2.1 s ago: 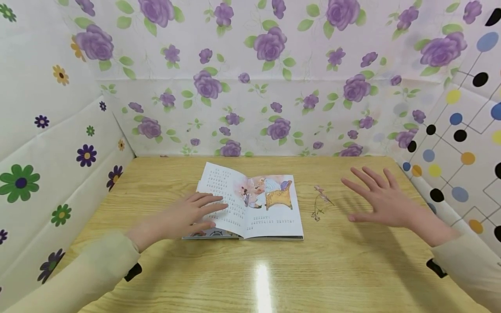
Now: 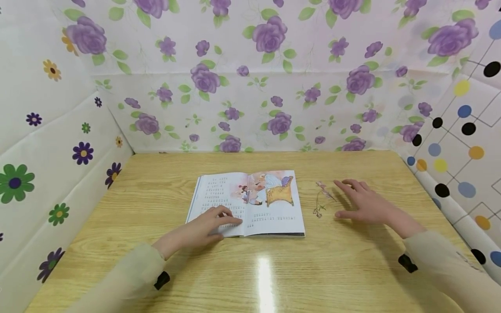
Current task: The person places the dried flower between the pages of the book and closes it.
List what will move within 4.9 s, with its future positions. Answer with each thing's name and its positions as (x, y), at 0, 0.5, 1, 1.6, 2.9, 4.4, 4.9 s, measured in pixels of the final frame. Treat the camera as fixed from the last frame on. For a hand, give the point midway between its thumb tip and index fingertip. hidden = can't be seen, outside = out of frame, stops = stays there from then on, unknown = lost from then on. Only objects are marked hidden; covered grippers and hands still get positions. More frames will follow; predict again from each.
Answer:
pink dried flower sprig: (325, 190) (325, 190) (325, 190) (324, 190) (322, 194) (322, 182) (322, 174)
right hand: (330, 197) (327, 199) (327, 196) (329, 192) (331, 190) (331, 179) (332, 172)

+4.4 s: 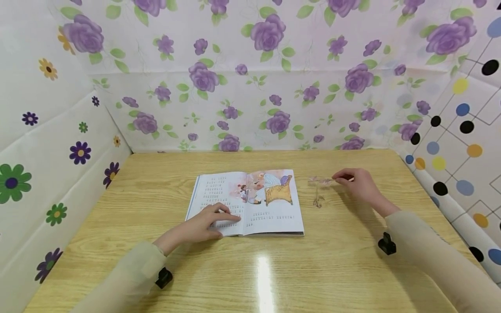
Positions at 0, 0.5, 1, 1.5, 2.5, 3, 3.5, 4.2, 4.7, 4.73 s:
pink dried flower sprig: (321, 181) (321, 173) (316, 168) (301, 172) (280, 173) (274, 176) (268, 180) (260, 191) (259, 197) (259, 197)
left hand: (229, 225) (229, 225) (229, 226) (229, 226) (210, 226) (199, 227) (193, 228) stops
right hand: (330, 178) (331, 171) (327, 167) (311, 169) (290, 171) (284, 173) (278, 175) (270, 187) (270, 193) (270, 193)

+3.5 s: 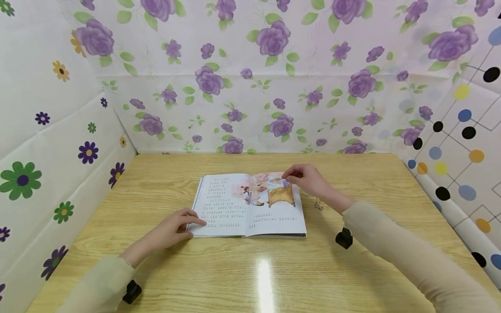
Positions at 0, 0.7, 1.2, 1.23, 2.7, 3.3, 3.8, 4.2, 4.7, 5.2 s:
pink dried flower sprig: (272, 182) (263, 192) (262, 198) stops
right hand: (281, 177) (273, 189) (273, 195) (273, 195) (272, 197) (273, 194) (274, 194) (273, 194) (276, 191) (282, 190)

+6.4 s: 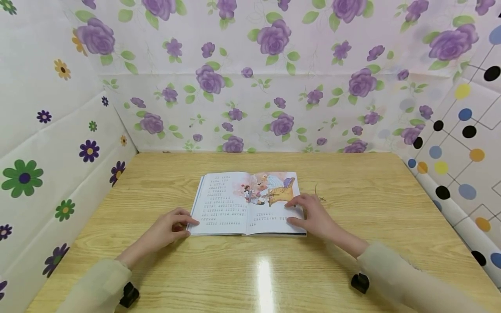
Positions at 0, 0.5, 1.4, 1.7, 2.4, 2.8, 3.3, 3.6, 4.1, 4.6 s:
right hand: (283, 212) (287, 221) (298, 213) (297, 210) (294, 191) (290, 178) (280, 166) (272, 159) (258, 156) (237, 154)

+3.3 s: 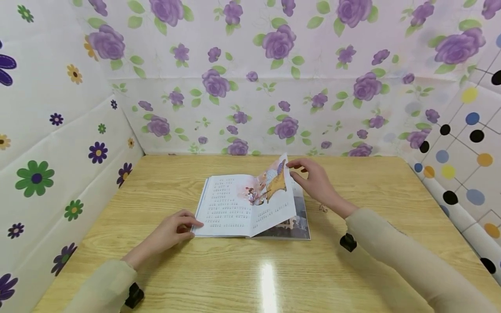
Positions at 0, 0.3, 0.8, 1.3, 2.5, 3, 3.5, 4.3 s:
right hand: (285, 169) (276, 162) (262, 159) (241, 156) (208, 175) (208, 184) (210, 187) (211, 191)

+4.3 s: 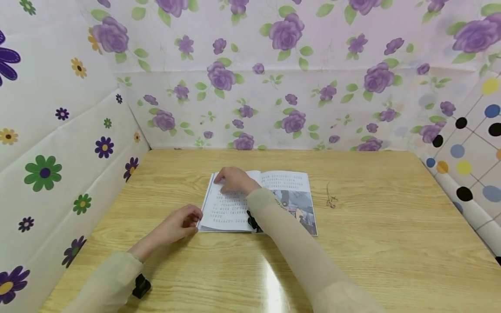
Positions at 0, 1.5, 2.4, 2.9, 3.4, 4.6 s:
right hand: (217, 186) (217, 187) (243, 160) (282, 152) (309, 157) (323, 177)

